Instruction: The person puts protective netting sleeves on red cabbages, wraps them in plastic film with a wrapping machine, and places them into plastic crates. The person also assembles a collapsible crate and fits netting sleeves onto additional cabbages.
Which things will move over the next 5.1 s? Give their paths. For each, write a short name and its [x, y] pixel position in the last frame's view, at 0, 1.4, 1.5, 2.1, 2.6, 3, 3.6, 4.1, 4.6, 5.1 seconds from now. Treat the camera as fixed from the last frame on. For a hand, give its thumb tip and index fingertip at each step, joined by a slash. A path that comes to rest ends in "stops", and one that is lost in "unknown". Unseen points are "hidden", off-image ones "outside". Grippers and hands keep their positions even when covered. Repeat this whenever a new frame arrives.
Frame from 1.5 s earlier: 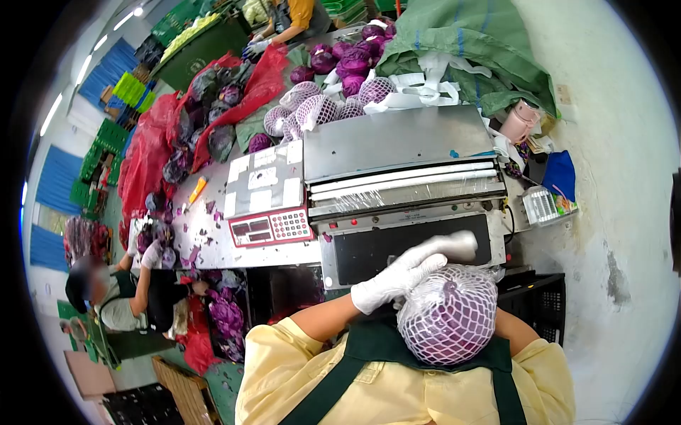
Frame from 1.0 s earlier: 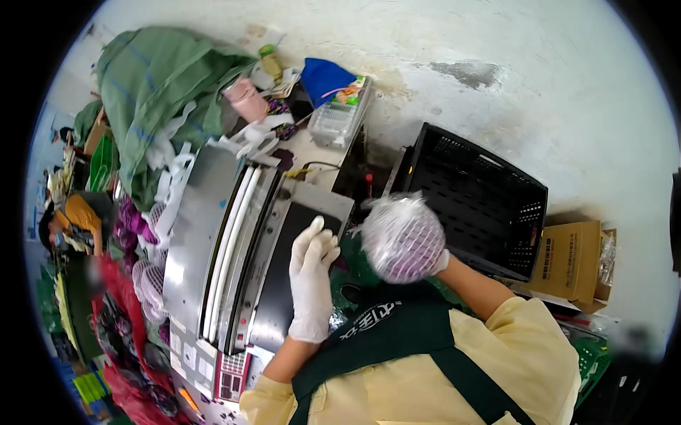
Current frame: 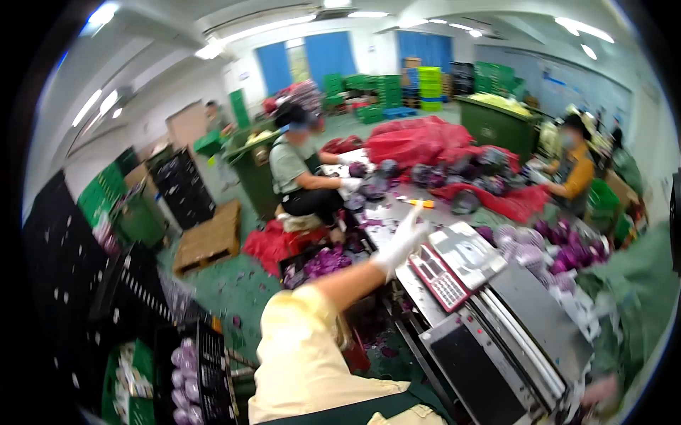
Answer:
red cabbage in white netting: [529, 260] [529, 260] [529, 260] [529, 260] [529, 260] [532, 255] [541, 289] [546, 305] stops
left hand: [427, 228]/[424, 208] [378, 150]/[379, 146] [395, 156]/[400, 161] [401, 140]/[402, 131] [502, 227]/[504, 232] [531, 241]/[524, 249] [544, 274]/[536, 279] [548, 277]/[547, 286] [537, 270]/[536, 280] [519, 297]/[533, 283]
right hand: [568, 335]/[564, 325] [579, 343]/[577, 338] [585, 359]/[584, 354] [600, 383]/[600, 379] [562, 273]/[558, 271] [542, 251]/[540, 254] [556, 290]/[549, 287] [562, 309]/[560, 311] [565, 290]/[559, 293] [566, 341]/[578, 322]

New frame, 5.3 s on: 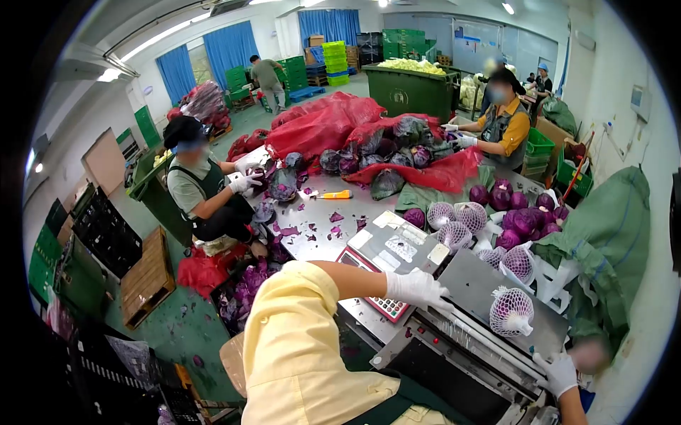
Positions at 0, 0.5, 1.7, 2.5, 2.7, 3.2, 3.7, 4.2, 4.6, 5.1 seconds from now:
red cabbage in white netting: [511, 312] [511, 312] [462, 402] outside outside outside outside outside stops
left hand: [431, 305]/[454, 304] [476, 297]/[479, 299] [422, 392]/[421, 389] [415, 410]/[411, 413] [425, 424]/[430, 424] outside outside [485, 396]/[483, 395] [438, 232]/[442, 232] [456, 211]/[438, 219]
right hand: [538, 380]/[539, 358] [563, 355]/[562, 359] outside/[469, 424] outside outside outside/[463, 413] outside outside [526, 267]/[517, 262] [464, 219]/[463, 225]

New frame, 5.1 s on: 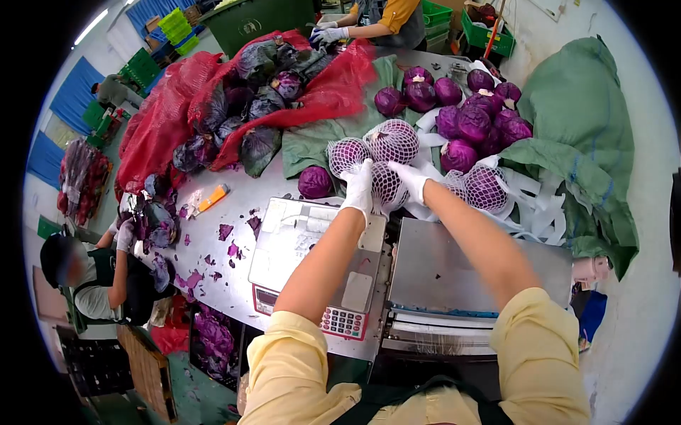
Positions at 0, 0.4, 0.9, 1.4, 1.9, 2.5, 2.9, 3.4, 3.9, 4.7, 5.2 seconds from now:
red cabbage in white netting: [387, 184] [503, 238] [524, 297] [524, 297] [525, 292] [491, 394] [496, 395] [456, 398] outside outside outside
left hand: [369, 154]/[347, 169] [496, 209]/[495, 189] [510, 301]/[505, 275] [455, 343]/[472, 340] [501, 324]/[529, 256] [500, 377]/[488, 391] [452, 410]/[452, 412] [442, 402]/[446, 400] outside [502, 416]/[498, 413] [503, 416]/[499, 414]
right hand: [386, 157]/[387, 161] [537, 199]/[516, 196] [562, 293]/[560, 273] [544, 342]/[543, 339] [551, 277]/[550, 252] [510, 413]/[496, 388] [519, 407]/[513, 404] [470, 399]/[471, 393] outside/[473, 412] outside outside

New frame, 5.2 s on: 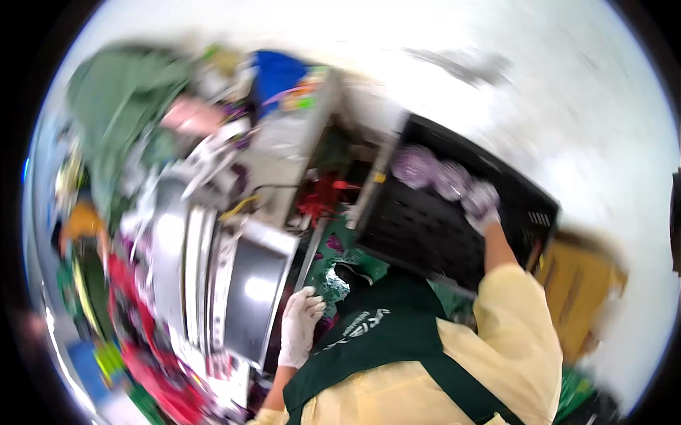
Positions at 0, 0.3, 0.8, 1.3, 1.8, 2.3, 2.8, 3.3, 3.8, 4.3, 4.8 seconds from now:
red cabbage in white netting: [146, 282] [146, 282] [146, 282] [142, 288] [118, 300] [139, 296] [131, 309] [131, 309] [143, 270] [212, 332] [220, 329]
left hand: [301, 295]/[310, 290] [240, 328]/[249, 316] [137, 328]/[137, 323] [127, 285]/[137, 282] [108, 305]/[112, 287] [126, 303]/[129, 289] [166, 330]/[148, 320] [182, 333]/[182, 330] [144, 286]/[130, 266] [187, 332]/[213, 316] [205, 363]/[213, 362]
right hand: [495, 193]/[482, 190] [494, 173]/[497, 169] [128, 284]/[132, 285] [131, 277]/[138, 285] [104, 271]/[109, 275] [126, 252]/[135, 252] [154, 255]/[136, 249] [176, 256]/[177, 254] [157, 273]/[130, 245] [196, 328]/[223, 310] [241, 281]/[255, 297]

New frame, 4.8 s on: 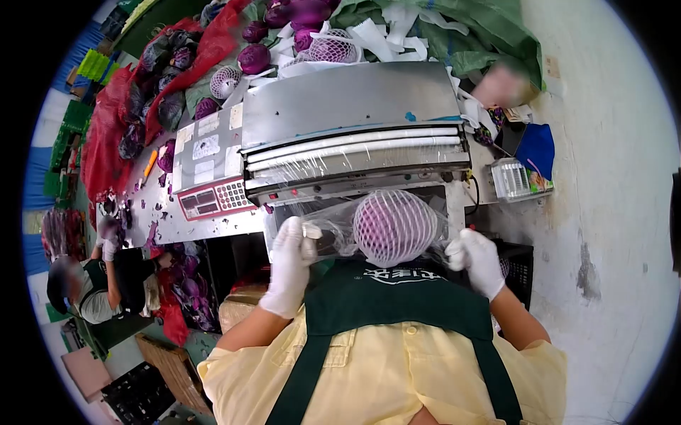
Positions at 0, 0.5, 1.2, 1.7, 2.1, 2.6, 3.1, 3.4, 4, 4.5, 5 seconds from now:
red cabbage in white netting: [393, 226] [407, 259] [394, 314] [486, 361] [497, 348] hidden hidden hidden hidden hidden hidden
red cabbage in white netting: hidden hidden hidden hidden hidden hidden [298, 74] [299, 72] [278, 21] [349, 106] [348, 105]
left hand: [292, 216]/[309, 229] [387, 263]/[397, 258] [432, 264]/[438, 267] [434, 274]/[432, 274] [452, 289]/[448, 287] [290, 184]/[305, 179] [280, 63]/[280, 68] [291, 53]/[290, 72] [234, 6]/[266, 3] [322, 70]/[341, 70] [259, 162]/[276, 147]
right hand: [466, 232]/[452, 248] [413, 259]/[409, 246] [441, 298]/[422, 282] [484, 361]/[488, 350] [495, 361]/[484, 354] [498, 205]/[493, 192] [315, 69]/[316, 70] [306, 76]/[310, 83] outside [377, 68]/[362, 70] [447, 140]/[420, 122]

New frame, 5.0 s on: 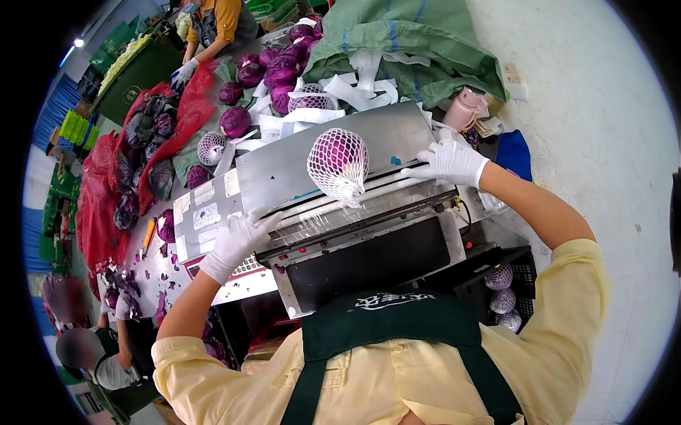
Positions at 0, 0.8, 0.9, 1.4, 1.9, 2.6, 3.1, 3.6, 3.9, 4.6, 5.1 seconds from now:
red cabbage in white netting: [338, 163] [339, 152] [352, 182] [384, 265] [400, 293] [396, 329] [429, 316] [479, 288] [485, 286] hidden hidden
red cabbage in white netting: [309, 101] [309, 101] [309, 101] [309, 101] [309, 101] [309, 101] [309, 101] [309, 101] [309, 101] [308, 101] [255, 41]
left hand: [267, 228]/[280, 213] [332, 173]/[325, 126] [327, 160]/[339, 161] [354, 281]/[357, 272] [324, 301]/[335, 310] [413, 279]/[413, 275] [465, 263]/[466, 258] [418, 268]/[422, 271] [358, 252]/[365, 251] [286, 97]/[286, 102] [201, 55]/[232, 57]
right hand: [432, 176]/[406, 166] [354, 154]/[337, 124] [368, 191]/[351, 156] [412, 263]/[400, 265] [454, 267]/[449, 284] [387, 306]/[377, 300] [466, 303]/[448, 289] [493, 283]/[491, 276] [510, 261]/[509, 256] [327, 106]/[325, 109] [296, 33]/[287, 31]

